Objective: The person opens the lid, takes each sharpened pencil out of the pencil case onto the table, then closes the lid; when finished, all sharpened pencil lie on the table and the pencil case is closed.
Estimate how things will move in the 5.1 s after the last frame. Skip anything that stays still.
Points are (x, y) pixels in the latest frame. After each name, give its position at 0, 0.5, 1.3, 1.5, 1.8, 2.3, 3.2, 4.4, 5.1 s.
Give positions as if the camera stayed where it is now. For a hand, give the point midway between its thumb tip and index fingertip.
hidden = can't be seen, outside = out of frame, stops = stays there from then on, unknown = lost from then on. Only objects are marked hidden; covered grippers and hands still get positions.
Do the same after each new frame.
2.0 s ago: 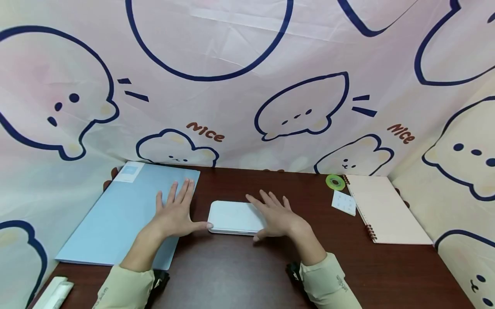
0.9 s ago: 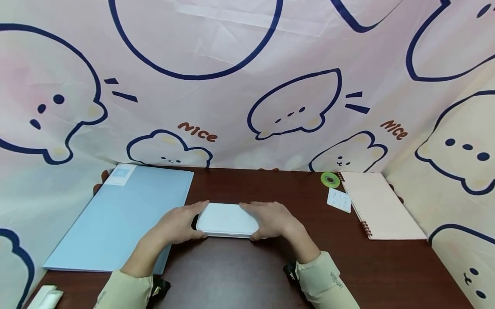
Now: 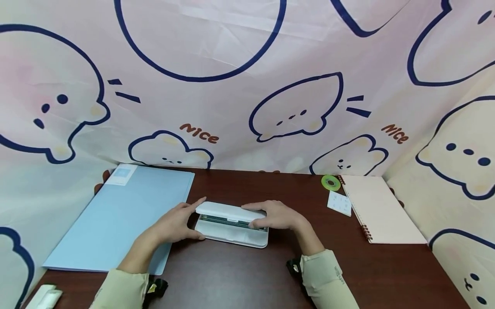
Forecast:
white pencil case: (232, 225) (235, 221) (235, 221) (235, 219) (237, 214) stops
right hand: (240, 216) (251, 185) (255, 206) (258, 208) (250, 212) (243, 216) (242, 219) (249, 218) (249, 218)

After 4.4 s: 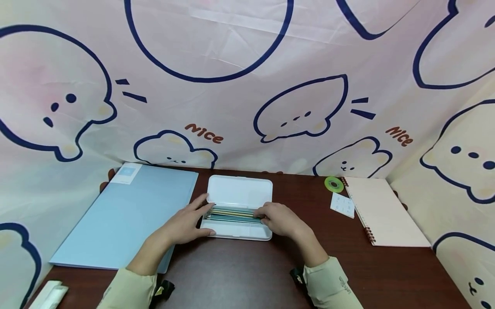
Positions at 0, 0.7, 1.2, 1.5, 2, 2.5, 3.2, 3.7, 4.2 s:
teal pencil: hidden hidden hidden (243, 214) (271, 202) (303, 209) (309, 215) stops
right hand: (252, 218) (252, 218) (253, 220) (256, 215) (284, 204) (314, 211) (321, 216) stops

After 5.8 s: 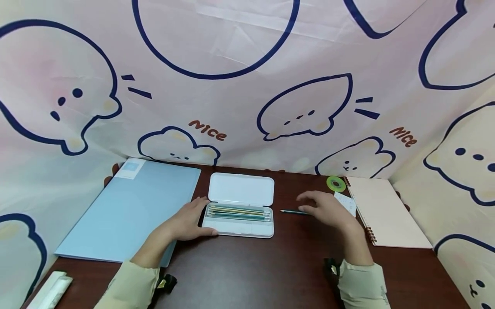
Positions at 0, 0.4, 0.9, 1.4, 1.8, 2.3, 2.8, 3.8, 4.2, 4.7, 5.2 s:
teal pencil: hidden hidden hidden hidden (235, 210) (245, 204) (282, 204) (308, 212) stops
right hand: (294, 204) (261, 207) (246, 219) (247, 219) (250, 220) (262, 209) (290, 208) (318, 215) (317, 217) stops

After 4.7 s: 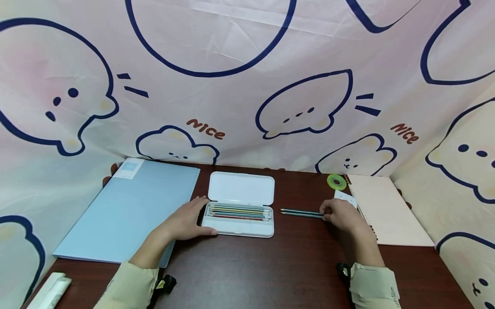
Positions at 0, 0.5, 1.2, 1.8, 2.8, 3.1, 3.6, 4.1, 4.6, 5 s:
teal pencil: hidden hidden hidden hidden hidden (235, 214) (235, 213) (242, 207) (276, 203) (297, 206)
right hand: (318, 216) (315, 216) (313, 215) (271, 210) (250, 216) (251, 217) (253, 218) (261, 211) (291, 207) (309, 209)

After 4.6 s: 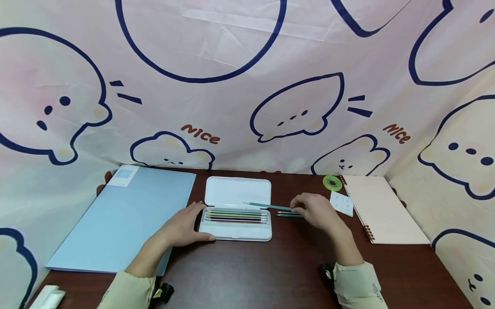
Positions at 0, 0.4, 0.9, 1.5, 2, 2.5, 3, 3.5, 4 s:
teal pencil: (272, 206) (294, 208) (299, 215) (303, 220) (304, 220) (303, 219) (320, 221) stops
right hand: (287, 210) (306, 211) (312, 216) (318, 219) (319, 220) (319, 219) (300, 214) (268, 213) (255, 216)

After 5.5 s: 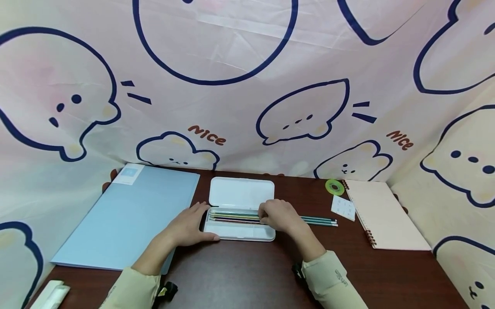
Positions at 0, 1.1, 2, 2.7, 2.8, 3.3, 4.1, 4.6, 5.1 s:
yellow pencil: (237, 215) (264, 206) (307, 218) (307, 224) (306, 224) (307, 225) (321, 227) stops
right hand: (256, 221) (280, 211) (325, 223) (325, 227) (325, 227) (325, 227) (284, 215) (256, 218) (252, 224)

